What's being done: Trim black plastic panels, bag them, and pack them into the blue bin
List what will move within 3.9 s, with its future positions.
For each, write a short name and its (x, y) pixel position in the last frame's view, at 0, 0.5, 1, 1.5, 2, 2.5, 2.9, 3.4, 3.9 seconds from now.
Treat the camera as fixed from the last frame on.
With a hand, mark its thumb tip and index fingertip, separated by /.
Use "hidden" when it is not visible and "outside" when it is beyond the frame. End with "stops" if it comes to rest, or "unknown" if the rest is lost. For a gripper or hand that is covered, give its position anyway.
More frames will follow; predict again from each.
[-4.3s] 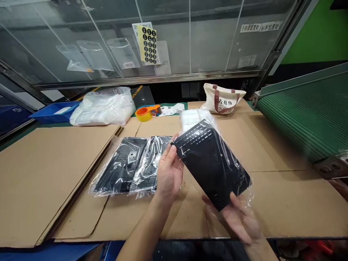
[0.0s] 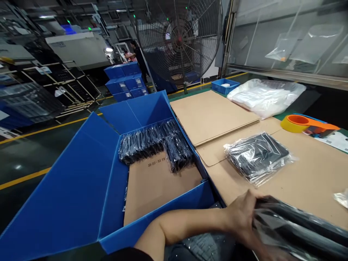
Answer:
stack of bagged black panels: (299, 232) (152, 182) (161, 168) (165, 162) (168, 160) (168, 154) (166, 153) stops
left hand: outside/(278, 201) (145, 181)/(152, 176) unknown

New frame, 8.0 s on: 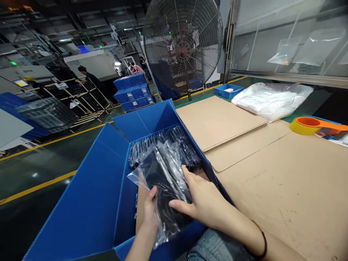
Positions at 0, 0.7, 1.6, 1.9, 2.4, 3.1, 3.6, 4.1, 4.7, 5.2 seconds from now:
stack of bagged black panels: (163, 185) (158, 173) (162, 173) (163, 173) (165, 171) (165, 170) (164, 166) (164, 168) stops
left hand: (159, 187)/(164, 186) (150, 173)/(154, 170) (153, 166)/(153, 166) unknown
right hand: (174, 206)/(183, 168) (252, 181)/(250, 181) (251, 183)/(248, 185) stops

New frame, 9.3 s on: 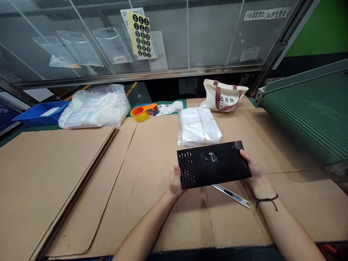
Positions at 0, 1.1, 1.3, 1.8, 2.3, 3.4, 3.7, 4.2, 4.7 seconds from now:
black slotted plastic panel: (213, 165) (213, 166) (212, 164) (213, 154) (206, 154) (211, 149) (211, 149) (203, 153) (253, 128)
left hand: (176, 165)/(191, 162) (176, 153)/(184, 161) (176, 151)/(184, 154) (177, 154)/(180, 150) (180, 154)/(180, 147) (186, 161)/(174, 146) (186, 162)/(174, 146) (182, 161)/(173, 144) (196, 145)/(202, 140)
right hand: (237, 150)/(227, 151) (235, 148)/(226, 151) (235, 147)/(226, 150) (242, 146)/(227, 148) (229, 156)/(222, 151) (227, 153)/(245, 135) (226, 153)/(242, 134) (222, 156)/(218, 150) (253, 148)/(249, 149)

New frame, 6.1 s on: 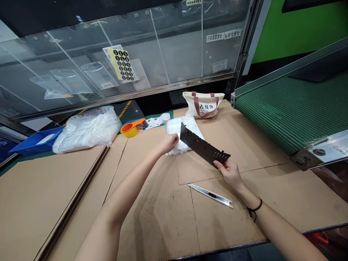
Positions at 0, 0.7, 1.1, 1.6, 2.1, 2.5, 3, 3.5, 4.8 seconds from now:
black slotted plastic panel: (203, 146) (203, 147) (201, 150) (200, 150) (209, 177) (214, 183) (210, 183) (213, 180) (187, 178)
clear plastic bag: (181, 133) (181, 134) (181, 134) (181, 134) (179, 140) (180, 144) (180, 145) (183, 146) (178, 173)
left hand: (176, 142)/(178, 143) (179, 141)/(177, 144) (176, 141)/(176, 141) (174, 134)/(170, 133) (172, 145)/(172, 149) (181, 159)/(186, 157) (184, 162)/(187, 154) (183, 164)/(187, 155) (202, 200)/(210, 186)
right hand: (214, 161)/(212, 159) (214, 161)/(213, 161) (212, 163)/(214, 166) (212, 162)/(215, 166) (236, 184)/(230, 181) (231, 200)/(226, 198) (217, 204)/(218, 207) (218, 204)/(217, 205) (203, 205)/(202, 202)

